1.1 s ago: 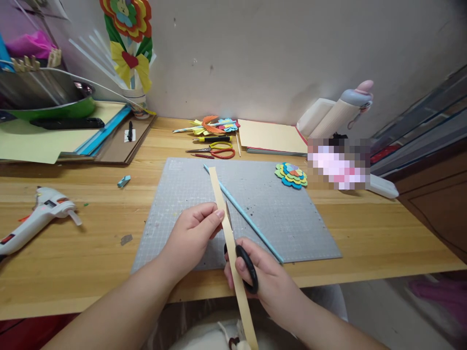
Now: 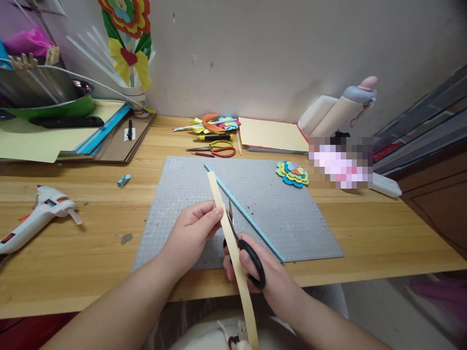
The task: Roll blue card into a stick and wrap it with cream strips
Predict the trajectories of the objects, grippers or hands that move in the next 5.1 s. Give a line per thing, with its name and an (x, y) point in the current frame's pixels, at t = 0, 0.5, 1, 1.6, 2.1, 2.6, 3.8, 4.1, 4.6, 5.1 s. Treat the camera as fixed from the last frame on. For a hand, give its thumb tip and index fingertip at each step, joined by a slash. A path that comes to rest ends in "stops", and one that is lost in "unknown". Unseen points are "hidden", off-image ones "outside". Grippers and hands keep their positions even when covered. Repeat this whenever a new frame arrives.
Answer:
cream paper strip: (235, 255) (234, 255) (232, 255) (231, 251) (221, 230) (215, 230) (214, 224) (212, 223) (206, 220) (203, 218)
black-handled scissors: (239, 243) (238, 243) (237, 244) (245, 226) (241, 234) (296, 215) (269, 181) (268, 187) stops
left hand: (228, 209)/(219, 228) (230, 210)/(221, 230) (230, 210)/(219, 228) (219, 201)/(207, 220) (198, 194)/(191, 215) (195, 194)/(186, 215) (191, 189)/(184, 208) (189, 188)/(184, 208) (178, 184)/(173, 203) (177, 183)/(172, 202)
right hand: (235, 246)/(231, 256) (232, 246)/(230, 258) (230, 249)/(235, 260) (248, 227)/(239, 241) (236, 250)/(241, 250) (319, 211)/(293, 227) (281, 188)/(274, 177) (274, 206)/(266, 199) (306, 281)/(296, 255) (288, 268)/(275, 266)

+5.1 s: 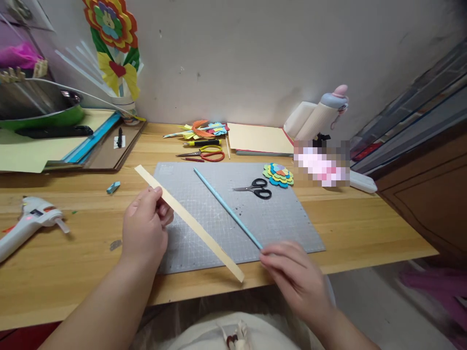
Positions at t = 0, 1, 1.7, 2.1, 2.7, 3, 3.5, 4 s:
cream paper strip: (190, 221) (160, 242) (156, 242) (160, 246) (209, 238) (204, 233) (193, 212) (202, 221)
black-handled scissors: (253, 189) (253, 189) (253, 189) (253, 189) (253, 189) (253, 189) (254, 190) (251, 198)
left hand: (165, 189)/(160, 208) (133, 215)/(126, 230) (126, 212)/(117, 229) (130, 213)/(120, 230) (189, 218)/(188, 235) (216, 234)/(212, 251) (208, 226)/(202, 251) (209, 232)/(201, 251)
right hand: (272, 265)/(259, 263) (239, 287)/(222, 267) (243, 296)/(229, 271) (256, 309)/(240, 306) (230, 261)/(230, 279) (234, 258)/(227, 273) (266, 192)/(258, 188) (260, 201)/(258, 196)

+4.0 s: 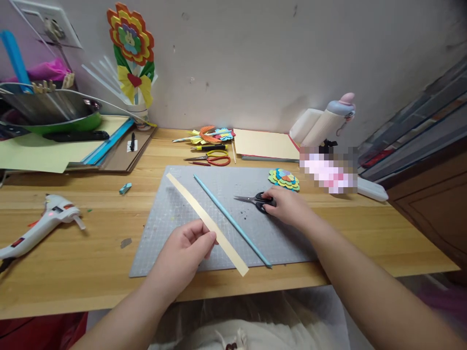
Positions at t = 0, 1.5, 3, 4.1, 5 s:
cream paper strip: (208, 222) (205, 235) (205, 237) (200, 238) (216, 263)
black-handled scissors: (256, 201) (232, 292) (236, 271) (250, 281) (302, 296)
left hand: (215, 232)/(207, 250) (209, 252)/(200, 275) (209, 247)/(199, 272) (212, 238)/(204, 253) (154, 203)/(155, 229)
right hand: (265, 205)/(263, 200) (237, 313)/(229, 310) (233, 276)/(233, 291) (231, 306)/(244, 286) (301, 326)/(290, 296)

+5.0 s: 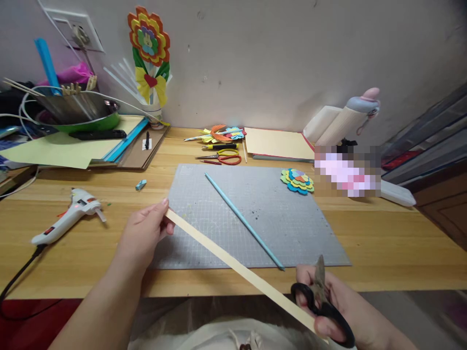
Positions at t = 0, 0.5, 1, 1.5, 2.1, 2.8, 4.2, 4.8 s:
cream paper strip: (230, 261) (197, 228) (205, 242) (206, 242) (210, 245) (209, 245) (221, 224) (244, 207)
black-handled scissors: (320, 300) (289, 218) (288, 209) (288, 207) (272, 204) (236, 163) stops
left hand: (169, 199)/(170, 224) (182, 209)/(184, 214) (188, 216)/(188, 220) (189, 217)/(189, 221) (193, 219)/(193, 223) (195, 219)/(194, 224) (181, 201)/(184, 210) (216, 219)/(214, 206)
right hand: (319, 331)/(305, 300) (290, 231)/(291, 225) (296, 216)/(294, 210) (290, 217)/(287, 211) (270, 195)/(269, 199) (320, 238)/(311, 236) (256, 235)/(259, 250) (248, 217)/(251, 224)

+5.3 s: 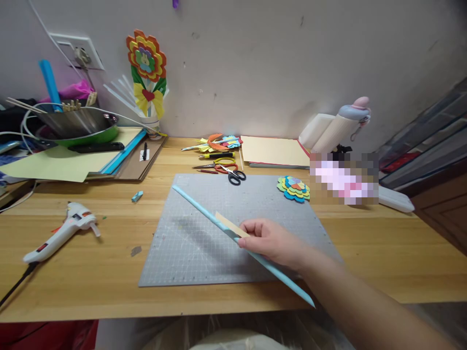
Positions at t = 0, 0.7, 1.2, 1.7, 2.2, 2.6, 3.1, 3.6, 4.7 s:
cream paper strip: (233, 228) (242, 238) (259, 254) (255, 252) (255, 258) (249, 259) (265, 258) (266, 254) (225, 182)
rolled blue card stick: (239, 242) (234, 246) (206, 236) (208, 231) (208, 234) (216, 240) (222, 243) (221, 239) (212, 207)
right hand: (237, 243)/(247, 247) (238, 250)/(244, 258) (230, 209)/(228, 221) (227, 215)/(224, 227) (221, 220)/(219, 225) (215, 223)/(217, 226) (227, 208)/(229, 219) (229, 207)/(232, 217) (226, 229)/(214, 214)

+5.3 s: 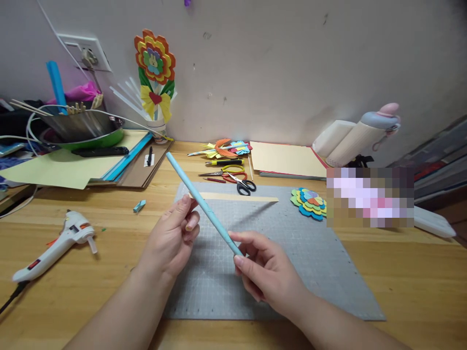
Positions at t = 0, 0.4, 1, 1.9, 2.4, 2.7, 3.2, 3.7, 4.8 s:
cream paper strip: (235, 197) (240, 202) (289, 235) (298, 256) (210, 305) (210, 304) (207, 298) (292, 288) (286, 221)
rolled blue card stick: (217, 225) (220, 237) (228, 262) (248, 270) (252, 272) (255, 270) (256, 267) (261, 273) (259, 266)
left hand: (193, 196)/(193, 203) (195, 197)/(191, 207) (218, 207)/(222, 215) (236, 212)/(237, 220) (241, 219)/(239, 225) (241, 217)/(236, 223) (237, 215)/(232, 220) (238, 220)/(238, 224) (237, 222)/(234, 218)
right hand: (234, 257)/(227, 239) (230, 259)/(222, 244) (242, 231)/(232, 242) (239, 217)/(228, 235) (236, 231)/(237, 238) (234, 230)/(241, 234) (243, 229)/(243, 238) (252, 241)/(247, 236) (245, 232)/(243, 253)

